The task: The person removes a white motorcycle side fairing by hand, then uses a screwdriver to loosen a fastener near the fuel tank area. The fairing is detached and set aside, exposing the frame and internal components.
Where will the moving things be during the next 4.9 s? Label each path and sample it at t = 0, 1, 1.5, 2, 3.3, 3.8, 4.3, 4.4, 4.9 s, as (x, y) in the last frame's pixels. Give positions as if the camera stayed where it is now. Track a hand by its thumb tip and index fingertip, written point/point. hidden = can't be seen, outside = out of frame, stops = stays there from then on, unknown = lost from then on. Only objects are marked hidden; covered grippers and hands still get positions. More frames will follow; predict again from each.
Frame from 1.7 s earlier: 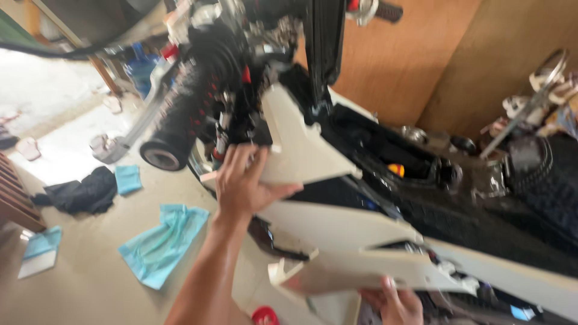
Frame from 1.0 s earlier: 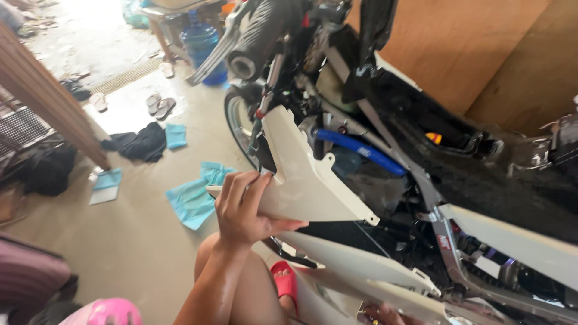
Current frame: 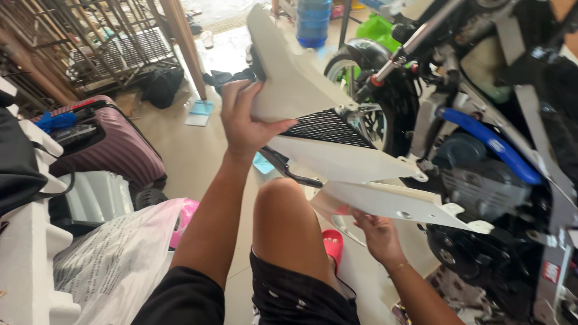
white motorcycle side fairing: (334, 149) (394, 240) (469, 226) (558, 204) hidden hidden hidden hidden hidden
left hand: (298, 122)/(261, 84) (389, 214)/(363, 151) (439, 212)/(428, 158) (485, 194)/(483, 158) unknown
right hand: (357, 212)/(353, 206) (398, 324)/(407, 318) outside outside unknown

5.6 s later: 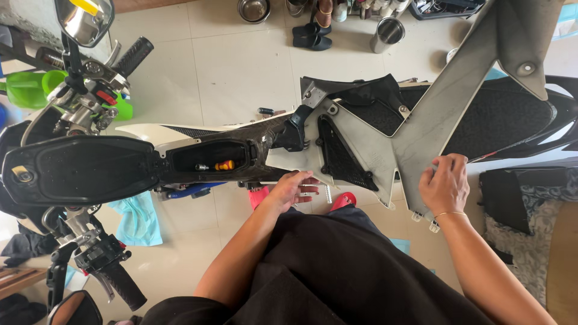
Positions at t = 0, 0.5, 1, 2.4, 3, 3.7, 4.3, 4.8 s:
white motorcycle side fairing: (393, 144) (369, 151) (326, 164) (219, 242) stops
black and yellow screwdriver: hidden hidden hidden hidden (251, 201) (251, 201) (251, 201) (230, 200)
left hand: (309, 171)/(313, 176) (280, 172)/(284, 178) (237, 170)/(233, 178) (206, 251)/(209, 248) (242, 278)/(238, 276) (234, 220)/(230, 212) (230, 217)/(231, 209) (228, 220)/(228, 213)
right hand: (428, 170)/(436, 162) (392, 178)/(399, 168) (335, 193)/(341, 182) (209, 274)/(199, 240) (255, 262)/(252, 252) (247, 216)/(249, 213) (253, 211)/(252, 205) (244, 208)/(246, 207)

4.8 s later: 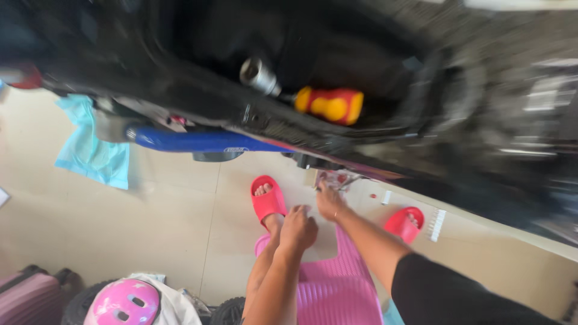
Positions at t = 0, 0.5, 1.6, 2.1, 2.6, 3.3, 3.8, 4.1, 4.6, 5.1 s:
black and yellow screwdriver: (319, 185) outside hidden hidden hidden hidden hidden hidden hidden hidden
left hand: (309, 218)/(308, 206) (428, 305)/(408, 288) outside outside outside outside outside outside outside outside
right hand: (319, 198)/(320, 196) outside unknown

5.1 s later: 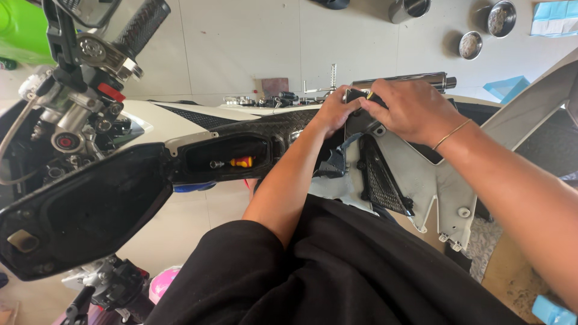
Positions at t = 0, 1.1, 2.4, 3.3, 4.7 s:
black and yellow screwdriver: (369, 95) (358, 107) (365, 114) (357, 111) (360, 111)
left hand: (364, 99)/(362, 96) (359, 105)/(357, 93) (353, 98)/(355, 91) (352, 98)/(354, 89) (345, 106)/(342, 85)
right hand: (365, 108)/(379, 99) (370, 118)/(373, 108) (377, 121)/(362, 114) (371, 121)/(355, 103) (357, 127)/(351, 95)

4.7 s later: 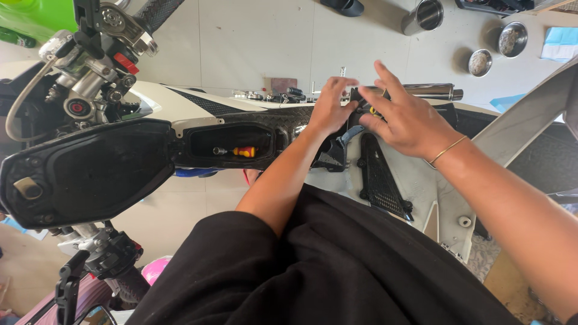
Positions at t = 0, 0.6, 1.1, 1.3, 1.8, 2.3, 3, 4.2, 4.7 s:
black and yellow screwdriver: (374, 105) (373, 105) (364, 116) (363, 113) (362, 111) (371, 96) (367, 113) (358, 103) (364, 108)
left hand: (358, 105)/(357, 84) (358, 117)/(359, 113) (356, 116)/(355, 111) (355, 116)/(355, 109) (354, 117)/(352, 112) stops
right hand: (369, 121)/(366, 88) (381, 116)/(371, 88) (367, 134)/(369, 104) (370, 133)/(372, 117) (373, 102)/(385, 99) (361, 108)/(376, 114) (381, 109)/(361, 112) (371, 114)/(358, 99) (372, 119)/(360, 118)

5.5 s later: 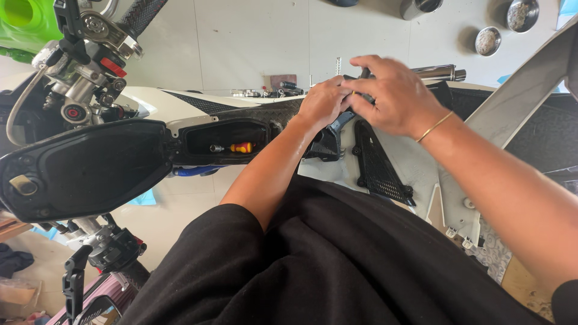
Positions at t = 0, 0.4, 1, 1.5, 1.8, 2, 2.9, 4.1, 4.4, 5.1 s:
white motorcycle side fairing: (424, 162) (416, 168) (430, 153) (438, 148) (440, 150) (439, 150) (442, 150) (426, 174) stops
black and yellow screwdriver: (359, 84) (360, 89) (358, 94) (361, 97) (362, 99) (362, 101) (354, 86) (430, 100) (397, 133) (328, 160)
left hand: (349, 100)/(347, 96) (348, 101)/(342, 96) (346, 99)/(342, 95) (343, 106)/(343, 95) (342, 106)/(350, 90) (344, 108)/(347, 95) (344, 107)/(344, 95) (338, 102)/(333, 102) (290, 108)/(292, 108) (265, 158)/(265, 155)
right hand: (353, 100)/(346, 83) (359, 100)/(364, 83) (348, 107)/(362, 63) (368, 102)/(354, 101) (345, 109)/(345, 75) (366, 111)/(357, 52) (364, 101)/(347, 78) (465, 82)/(456, 74) (427, 113)/(417, 108) (347, 138)/(338, 135)

